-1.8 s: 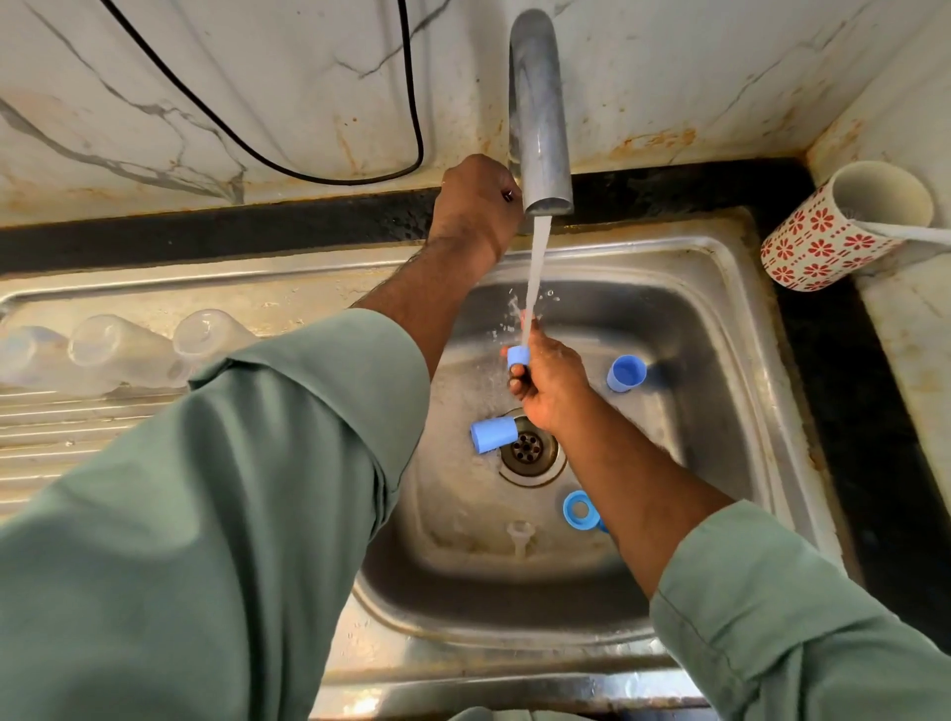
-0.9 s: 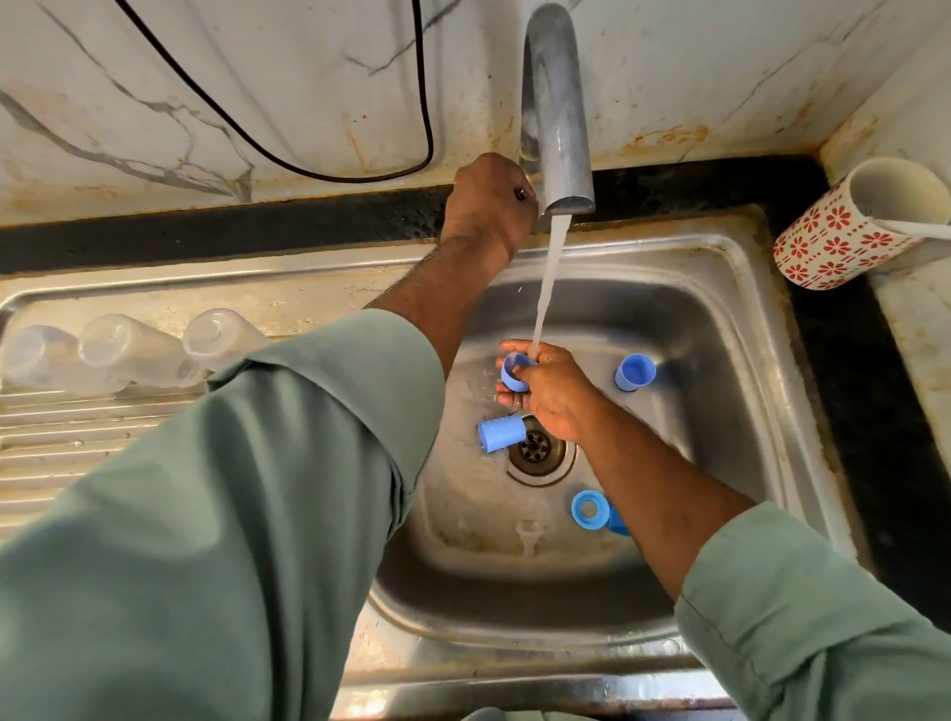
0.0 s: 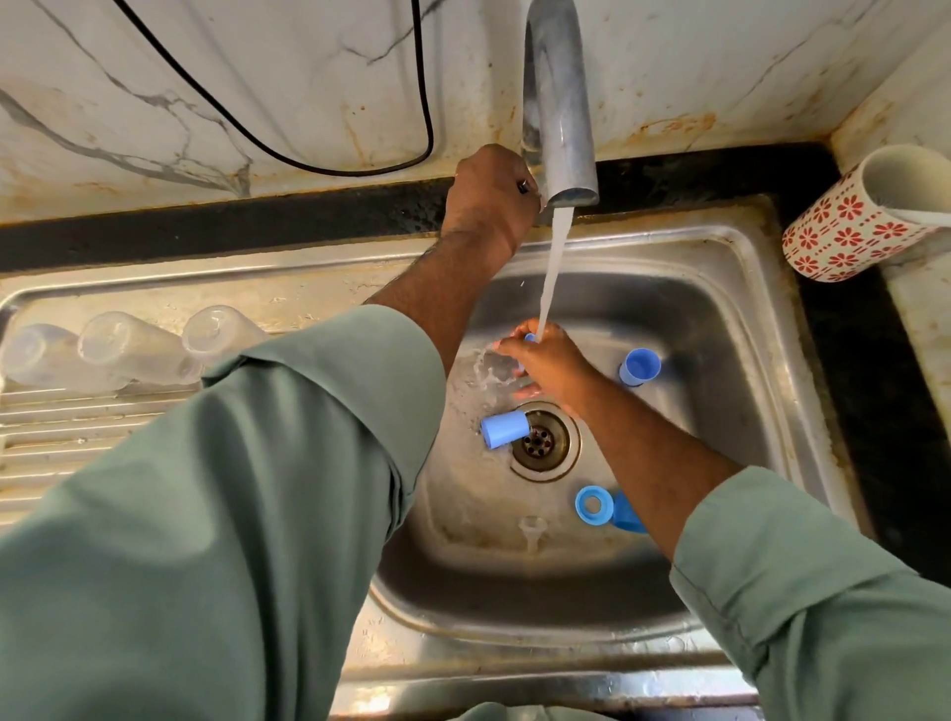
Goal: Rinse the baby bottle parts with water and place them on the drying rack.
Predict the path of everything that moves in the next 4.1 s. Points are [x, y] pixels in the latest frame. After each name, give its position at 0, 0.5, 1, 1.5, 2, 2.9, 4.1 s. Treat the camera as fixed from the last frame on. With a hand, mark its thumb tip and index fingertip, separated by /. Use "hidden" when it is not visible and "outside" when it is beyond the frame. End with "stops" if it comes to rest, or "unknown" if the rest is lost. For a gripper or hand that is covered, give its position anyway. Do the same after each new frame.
periwinkle blue bottle collar ring: [530, 340] [518, 361] [525, 350] [534, 353] [533, 351] [542, 328] [560, 344]
left hand: [518, 185]/[514, 189] [530, 191]/[518, 182] [538, 189]/[523, 181] [536, 188]/[526, 172] [524, 195]/[523, 189] [540, 190]/[524, 170] [538, 199]/[524, 188]
right hand: [497, 346]/[509, 348] [504, 365]/[493, 337] [528, 325]/[517, 335] [543, 332]/[528, 339] [513, 359]/[509, 322] [510, 337]/[524, 309] [544, 345]/[553, 338]

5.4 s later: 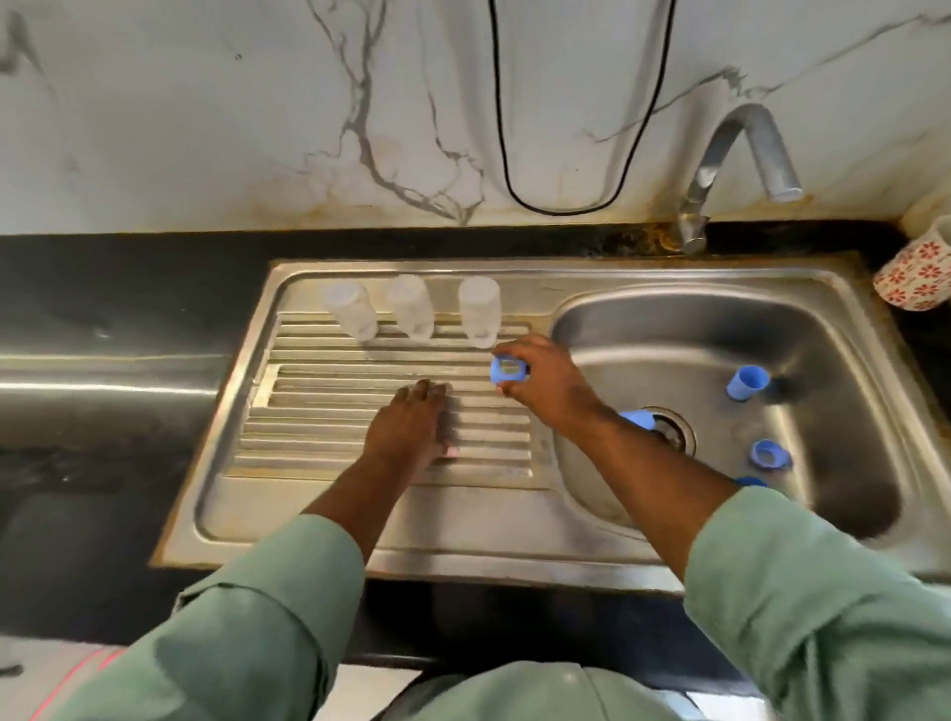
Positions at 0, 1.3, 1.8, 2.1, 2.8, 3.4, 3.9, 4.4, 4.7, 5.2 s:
periwinkle blue bottle collar ring: [508, 370] [478, 379] stops
turquoise bottle collar ring: [714, 492] [714, 492] [706, 416] [701, 368] [669, 357] [658, 352] [671, 353] [684, 352] [667, 351] [657, 351]
left hand: [453, 451]/[443, 381] [658, 447]/[655, 421] [658, 457]/[647, 447] [684, 283]/[663, 273] [699, 220]/[675, 242] [688, 229]/[688, 233] [684, 228]/[675, 232] [685, 230]/[677, 233] [686, 231]/[680, 236] [703, 227]/[702, 221]
right hand: [504, 392]/[500, 351] [716, 444]/[703, 434] [700, 490]/[681, 475] [694, 364]/[693, 356] [682, 340]/[659, 342] [653, 348]/[658, 337] [662, 360]/[667, 338] [669, 336]/[674, 343] [658, 351]/[657, 340] [647, 357]/[659, 336]

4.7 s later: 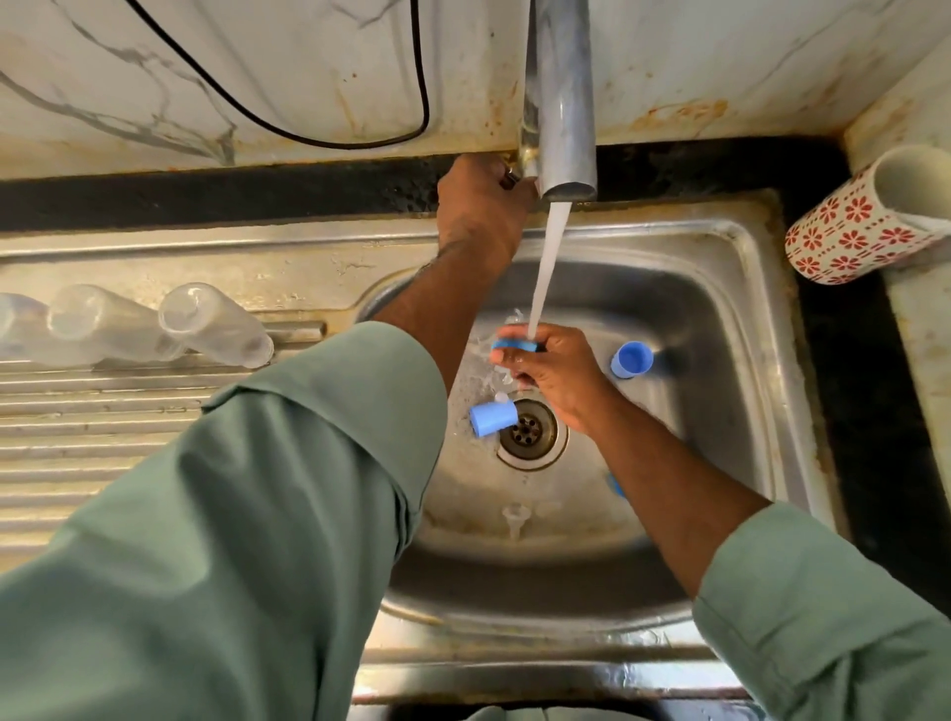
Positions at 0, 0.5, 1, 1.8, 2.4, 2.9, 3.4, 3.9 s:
turquoise bottle collar ring: [514, 346] [503, 346] [539, 344] [514, 349] [525, 343] [542, 314] [580, 348] [434, 428]
metal tap handle: [514, 168] [516, 168] [516, 169] [515, 171] [515, 171] [536, 183] stops
left hand: [507, 190]/[504, 196] [532, 182]/[519, 180] [531, 190]/[518, 199] [501, 193]/[499, 188] [531, 183]/[514, 200] [515, 216]/[514, 192] [456, 448]/[451, 422] [292, 524]/[295, 486]
right hand: [494, 355]/[500, 334] [485, 360]/[500, 331] [532, 338]/[529, 323] [494, 368]/[500, 335] [521, 334]/[512, 332] [523, 324]/[523, 306] [551, 391]/[560, 340] [385, 452]/[432, 418]

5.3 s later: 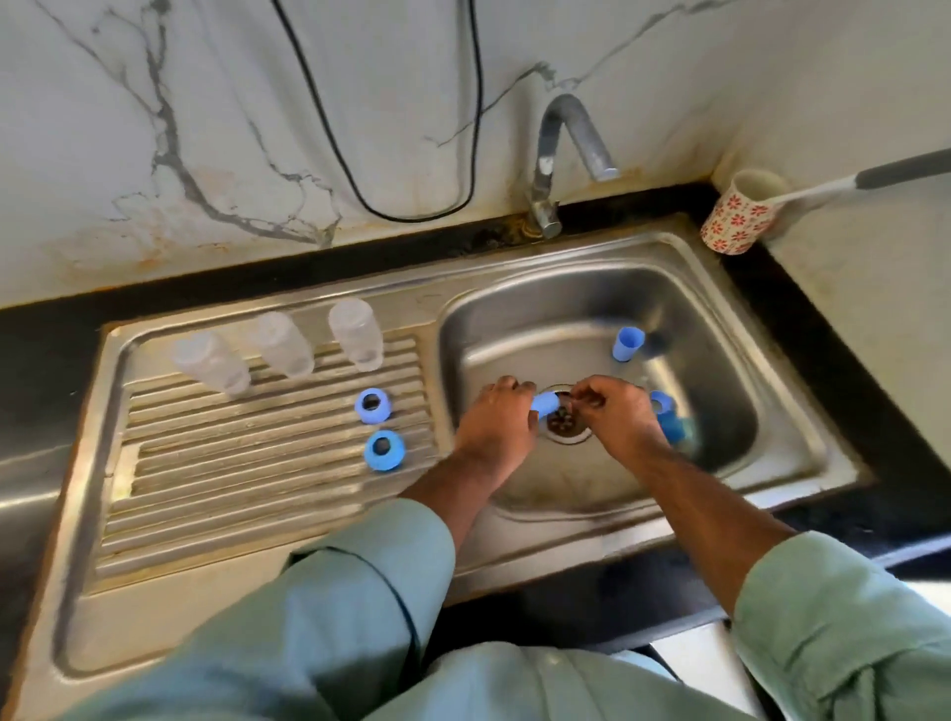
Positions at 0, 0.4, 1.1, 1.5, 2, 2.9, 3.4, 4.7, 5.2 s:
periwinkle blue bottle collar ring: [660, 403] [660, 393] [591, 331] [563, 325] [562, 329] [560, 311] [544, 318] [558, 326] [555, 329]
left hand: [532, 410]/[530, 385] [596, 395]/[597, 392] [552, 219]/[534, 223] [562, 205]/[558, 201] [538, 201]/[543, 215] [544, 204]/[539, 212] stops
right hand: [573, 406]/[571, 398] [655, 399]/[657, 390] [585, 346]/[581, 317] [559, 344]/[553, 312] [549, 340]/[554, 321] [561, 327]/[550, 298] [550, 319]/[538, 303] [536, 299]/[543, 319] [533, 304]/[544, 321]

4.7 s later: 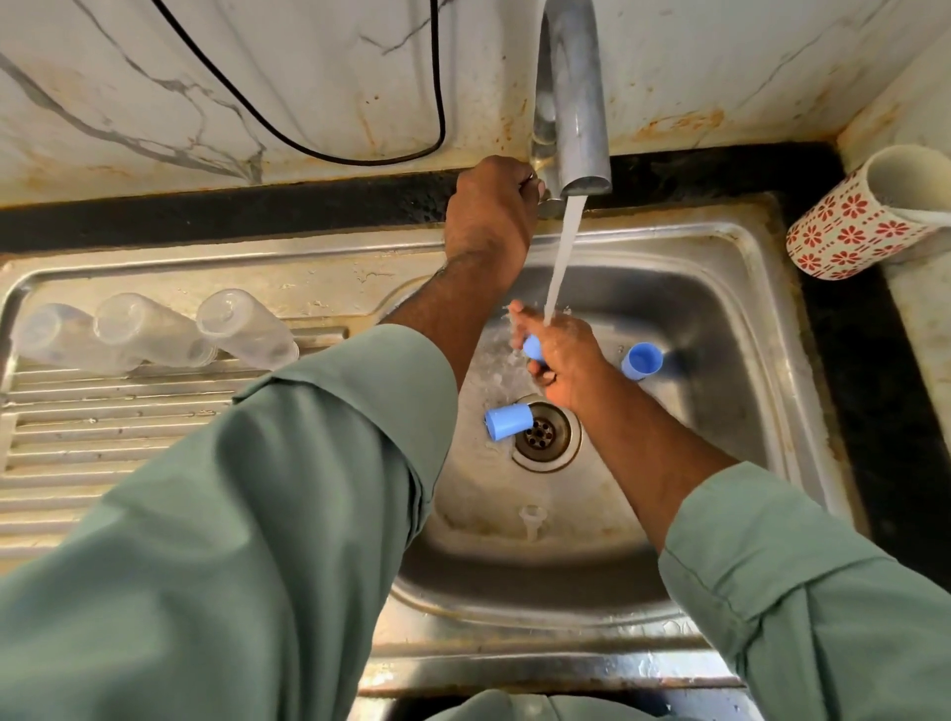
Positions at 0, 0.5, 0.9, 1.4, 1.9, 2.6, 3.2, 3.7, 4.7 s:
periwinkle blue bottle collar ring: [533, 348] [528, 351] [526, 333] [543, 335] [542, 330] [593, 358] [222, 545] [195, 523] [196, 512]
left hand: [526, 178]/[524, 184] [528, 178]/[522, 182] [527, 177]/[523, 180] [522, 184]/[531, 204] [547, 196]/[562, 187] [485, 454]/[474, 415] [166, 583]/[159, 526] [155, 571]/[146, 516] [498, 474]/[493, 437]
right hand: [511, 304]/[516, 332] [506, 311]/[516, 336] [502, 352]/[515, 312] [513, 322]/[527, 345] [543, 300]/[528, 318] [580, 385]/[592, 362] [221, 582]/[194, 534] [209, 539]/[177, 521] [573, 469]/[561, 448]

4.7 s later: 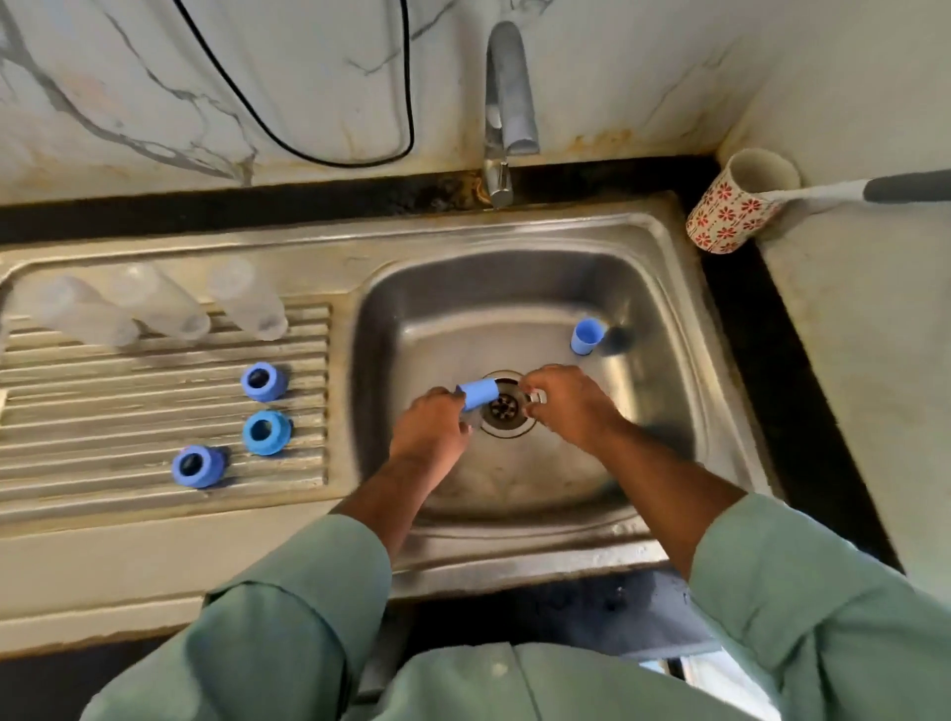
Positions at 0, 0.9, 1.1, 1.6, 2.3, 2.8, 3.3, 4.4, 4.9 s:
clear bottle nipple: hidden [513, 381] [519, 328] [510, 305] [498, 305] [493, 311] [489, 313] [493, 289] [495, 298]
left hand: [469, 422]/[464, 394] [479, 287]/[461, 270] [509, 175]/[490, 168] [492, 177]/[494, 181] [488, 185]/[493, 188] [478, 181]/[483, 191] [481, 183]/[488, 189] [476, 185]/[478, 193] [488, 175]/[486, 182]
right hand: [533, 410]/[522, 396] [515, 388]/[524, 384] [506, 344]/[529, 338] [491, 327]/[497, 301] [484, 321]/[489, 316] [479, 330]/[486, 330] [478, 317]/[483, 322] [475, 296]/[492, 313] [478, 307]/[495, 319]

